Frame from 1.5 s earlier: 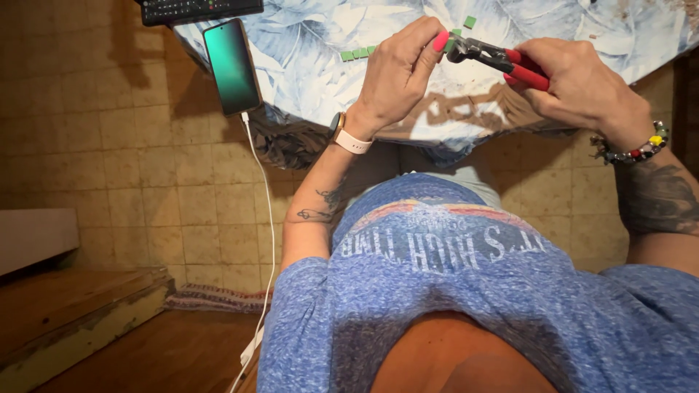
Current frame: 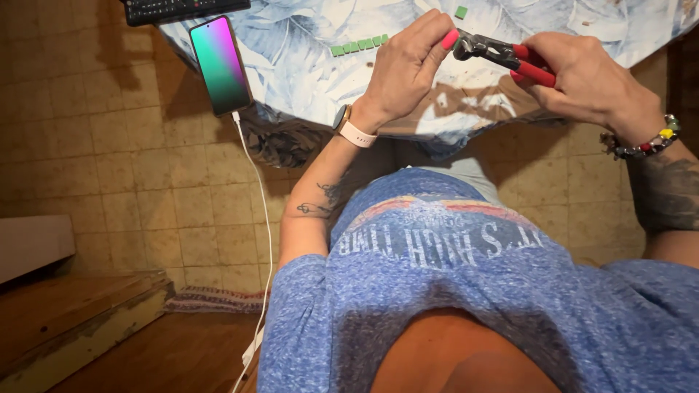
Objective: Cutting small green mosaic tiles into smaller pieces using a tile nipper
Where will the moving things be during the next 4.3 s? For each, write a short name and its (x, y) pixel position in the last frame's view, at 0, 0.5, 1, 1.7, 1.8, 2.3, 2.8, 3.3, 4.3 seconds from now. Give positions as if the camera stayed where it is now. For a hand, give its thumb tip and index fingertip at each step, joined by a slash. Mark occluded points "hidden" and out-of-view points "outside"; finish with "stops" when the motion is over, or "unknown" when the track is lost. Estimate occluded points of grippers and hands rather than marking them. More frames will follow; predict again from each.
left hand: (452, 36)/(440, 50) (463, 34)/(454, 49) (466, 33)/(451, 52) (461, 38)/(448, 51) (461, 38)/(448, 50) (458, 41)/(448, 51) stops
right hand: (523, 76)/(536, 69) (533, 75)/(543, 68) (527, 82)/(530, 59) (526, 84)/(530, 67) (528, 86)/(526, 60) (517, 82)/(524, 70) (516, 83)/(525, 73) (520, 79)/(525, 67) (513, 83)/(519, 66)

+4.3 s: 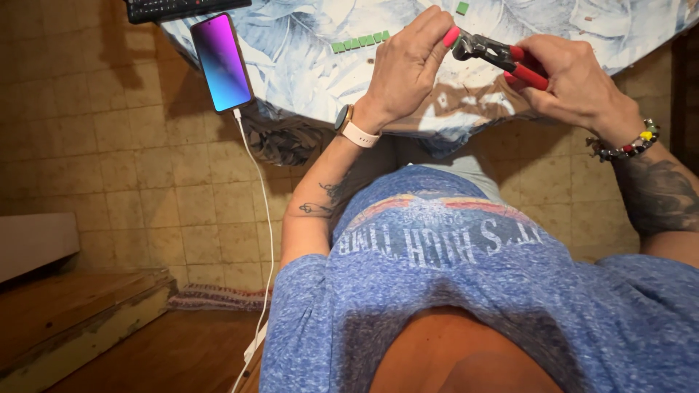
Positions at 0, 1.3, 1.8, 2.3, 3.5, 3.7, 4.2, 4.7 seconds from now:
right hand: (512, 79)/(519, 62) (508, 81)/(512, 65) (510, 79)/(516, 69) (505, 82)/(505, 61) (507, 80)/(507, 56) (506, 79)/(506, 58) stops

